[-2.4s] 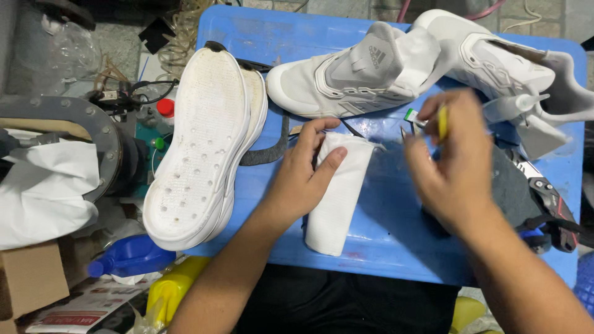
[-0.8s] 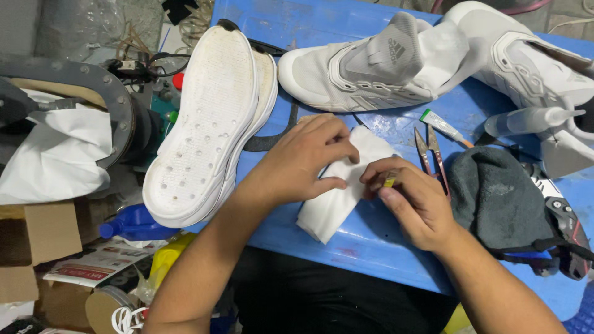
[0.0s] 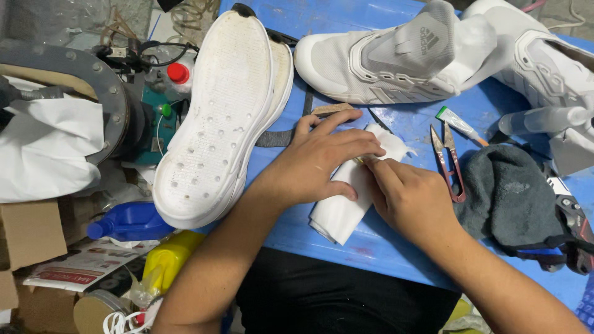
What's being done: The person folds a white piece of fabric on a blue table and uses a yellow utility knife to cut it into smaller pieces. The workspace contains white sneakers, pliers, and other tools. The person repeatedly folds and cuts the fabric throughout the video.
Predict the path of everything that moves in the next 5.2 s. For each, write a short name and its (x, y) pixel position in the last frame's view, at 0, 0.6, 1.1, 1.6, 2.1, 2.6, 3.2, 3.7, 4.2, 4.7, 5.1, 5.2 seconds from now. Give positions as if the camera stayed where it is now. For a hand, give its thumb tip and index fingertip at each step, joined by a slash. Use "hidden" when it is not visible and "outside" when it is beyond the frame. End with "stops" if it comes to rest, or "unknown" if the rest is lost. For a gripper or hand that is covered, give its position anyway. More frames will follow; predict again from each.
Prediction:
yellow utility knife: (364, 161) (369, 168) (386, 176) (382, 177) (368, 162) (406, 198) (382, 178) (361, 158) (381, 178) (413, 185) (402, 158) (398, 162)
left hand: (351, 202)/(380, 151) (349, 203)/(379, 154) (351, 202)/(383, 139) (352, 205)/(384, 125) (354, 204)/(385, 121) (351, 206)/(382, 122) (351, 207)/(382, 121) (353, 207)/(383, 122) (349, 210)/(381, 125) (348, 215)/(381, 130) (354, 213)/(369, 160) (371, 206)/(356, 153)
right hand: (370, 184)/(368, 164) (378, 187)/(376, 174) (396, 194)/(396, 180) (395, 197)/(393, 184) (379, 183)/(379, 168) (409, 213)/(411, 199) (395, 202)/(395, 189) (372, 180)/(371, 164) (393, 196)/(395, 185) (420, 198)/(425, 188) (376, 178)/(393, 144) (372, 182)/(395, 163)

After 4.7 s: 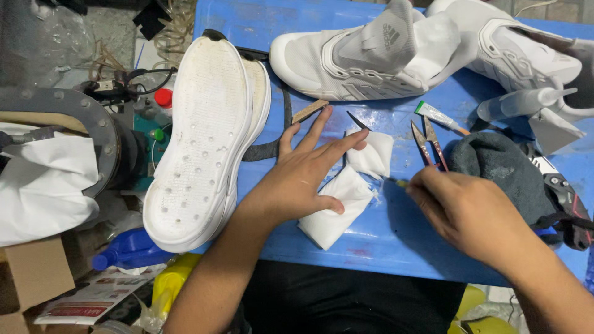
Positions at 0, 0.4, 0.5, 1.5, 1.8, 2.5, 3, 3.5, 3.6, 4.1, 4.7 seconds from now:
yellow utility knife: (401, 184) (388, 158) (385, 162) (424, 167) (409, 156) (370, 183) (375, 186) (366, 182) (377, 190) (379, 191) (382, 200)
folded white fabric: (345, 193) (344, 196) (347, 194) (358, 210) (355, 209) (346, 197) (336, 211) (334, 215) stops
left hand: (341, 219)/(364, 132) (345, 216)/(353, 163) (361, 208)/(341, 158) (367, 217)/(365, 204) (362, 204)/(379, 176) (355, 216)/(381, 160) (355, 217)/(376, 154) (355, 218)/(376, 154) (355, 219)/(377, 157) stops
right hand: (409, 195)/(413, 186) (364, 180)/(377, 145) (362, 184)/(381, 164) (391, 191)/(422, 181) (384, 174)/(414, 162) (379, 201)/(380, 185) (384, 211)/(381, 188) (376, 207)/(374, 184) (385, 214)/(382, 191) (392, 217)/(386, 194) (398, 224)/(390, 200)

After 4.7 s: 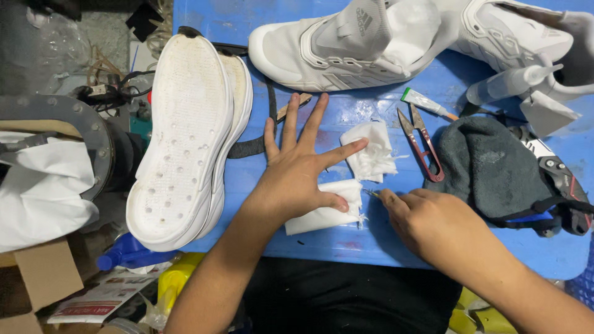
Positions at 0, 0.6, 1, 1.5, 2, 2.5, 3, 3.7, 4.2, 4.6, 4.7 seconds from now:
yellow utility knife: (375, 193) (397, 189) (386, 157) (413, 180) (453, 230) (571, 21) outside (438, 116) (440, 129) (396, 161) (385, 160)
folded white fabric: (325, 211) (325, 212) (337, 211) (337, 260) (314, 300) (318, 217) (333, 168) (373, 149) (369, 160) stops
small white fabric piece: (370, 151) (370, 153) (371, 162) (386, 206) (404, 253) (496, 43) (462, 36) (409, 23) stops
left hand: (347, 218)/(366, 148) (347, 221)/(368, 150) (346, 221)/(356, 169) (359, 236)/(350, 233) (345, 281)/(344, 279) (309, 201)/(328, 170) (330, 162)/(308, 113) (354, 123)/(347, 101) (360, 179)/(374, 146) (353, 178)/(367, 141) (339, 158)/(350, 130)
right hand: (392, 216)/(383, 192) (411, 210)/(407, 188) (365, 186)/(394, 166) (389, 212)/(413, 196) (417, 246)/(445, 237) (485, 72)/(528, 46) (396, 49)/outside (392, 148)/(422, 136) (423, 147)/(431, 145) (405, 166)/(396, 168) (394, 168)/(388, 168)

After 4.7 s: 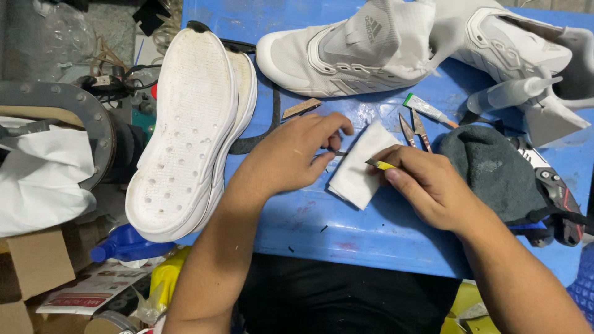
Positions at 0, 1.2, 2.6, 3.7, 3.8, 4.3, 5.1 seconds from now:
yellow utility knife: (382, 165) (363, 150) (367, 154) (380, 171) (392, 184) (361, 151) hidden
left hand: (336, 161)/(348, 133) (352, 186)/(372, 143) (353, 185)/(375, 137) stops
right hand: (391, 174)/(384, 174) (370, 170)/(371, 156) (373, 175)/(375, 162) (386, 188)/(389, 177) (401, 201)/(404, 192) (371, 173)/(373, 158) (372, 175)/(372, 158)

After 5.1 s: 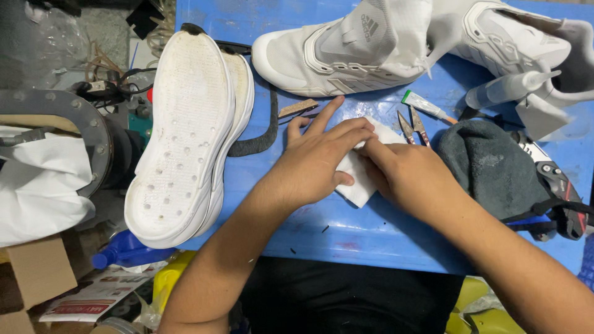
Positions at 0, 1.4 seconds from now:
left hand: (349, 186)/(371, 135) (362, 191)/(344, 150)
right hand: (371, 172)/(370, 155) (372, 158)/(391, 139)

